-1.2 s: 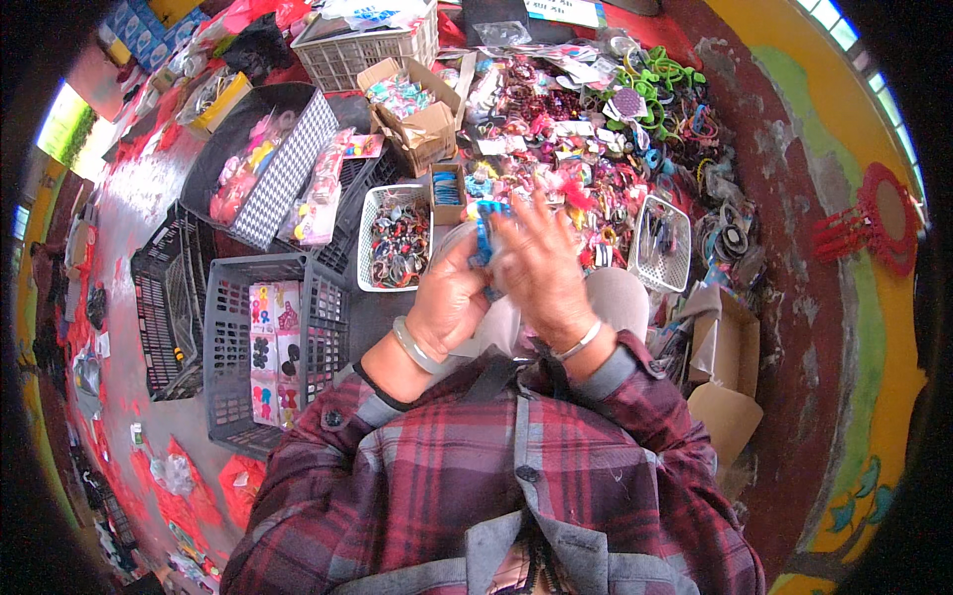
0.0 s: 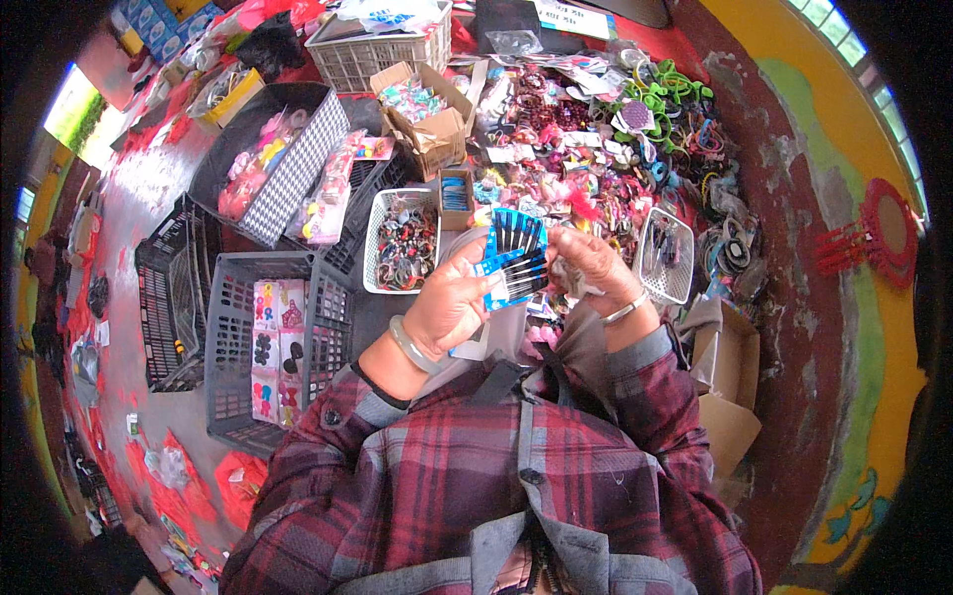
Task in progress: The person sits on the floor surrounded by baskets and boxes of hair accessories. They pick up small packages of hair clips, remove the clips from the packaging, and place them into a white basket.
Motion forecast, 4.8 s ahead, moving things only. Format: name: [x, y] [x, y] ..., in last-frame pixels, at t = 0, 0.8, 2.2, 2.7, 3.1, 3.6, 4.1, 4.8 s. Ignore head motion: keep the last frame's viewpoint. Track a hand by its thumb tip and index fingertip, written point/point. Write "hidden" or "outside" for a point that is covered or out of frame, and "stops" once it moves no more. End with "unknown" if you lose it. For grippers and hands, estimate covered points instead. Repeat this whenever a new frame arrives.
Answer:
stack of black hair clip cards: [515, 256] [488, 256] [505, 267] [496, 280] [499, 282] [506, 267] [511, 279] [501, 257]
left hand: [503, 274]/[518, 234] [466, 236]/[498, 221] [509, 319]/[535, 254] [481, 307]/[514, 237] [484, 303]/[517, 238] [513, 272]/[521, 228] [507, 301]/[527, 246] [501, 274]/[518, 254]
right hand: [562, 232]/[547, 239] [535, 285]/[519, 248] [505, 233]/[499, 221] [525, 248]/[515, 216] [578, 205]/[575, 200] [554, 219]/[554, 213] [525, 221]/[525, 206] [558, 201]/[553, 182]

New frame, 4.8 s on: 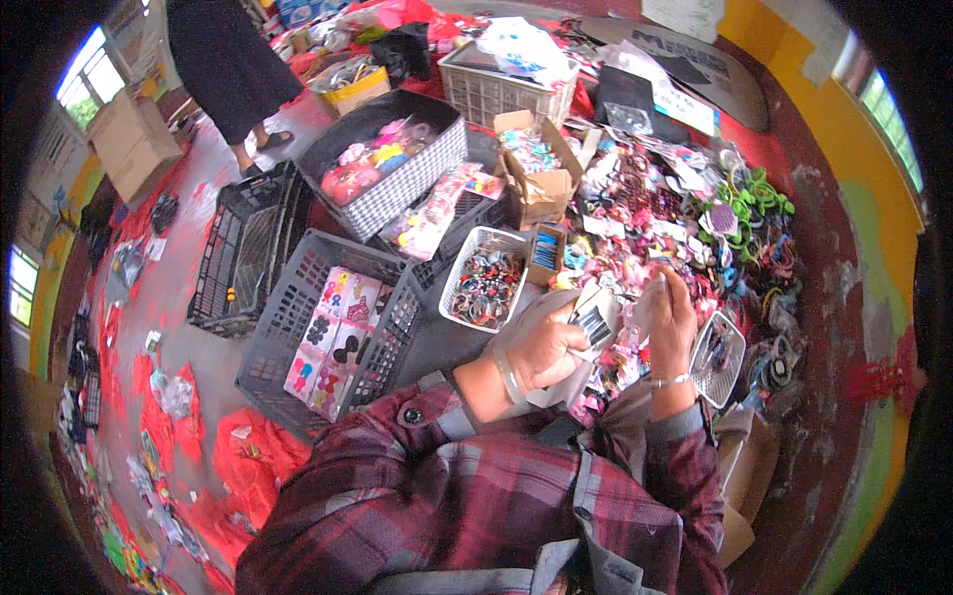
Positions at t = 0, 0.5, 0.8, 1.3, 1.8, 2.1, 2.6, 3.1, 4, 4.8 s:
stack of black hair clip cards: [594, 323] [587, 318] [603, 316] [580, 312] [596, 284] [615, 287] [597, 294] [613, 306] [598, 296] [576, 214]
single white card of black hair clips with blue corner: hidden hidden hidden hidden [537, 372] [537, 372] [537, 372] [537, 372] [537, 372] [602, 334]
left hand: [589, 337]/[609, 324] [588, 301]/[612, 291] [588, 305]/[608, 296] [571, 295]/[589, 284] [550, 257]/[563, 249] [481, 233]/[490, 237] [581, 294]/[599, 272] [584, 300]/[606, 283] [582, 301]/[590, 291] [570, 219]/[579, 212]
right hand: [651, 287]/[651, 270] [595, 303]/[601, 268] [645, 288]/[637, 279] [605, 308]/[601, 313] [617, 281]/[613, 283] [637, 284]/[633, 285] [625, 293]/[624, 291] [661, 310]/[655, 307] [634, 318]/[636, 312] [620, 337]/[621, 327]

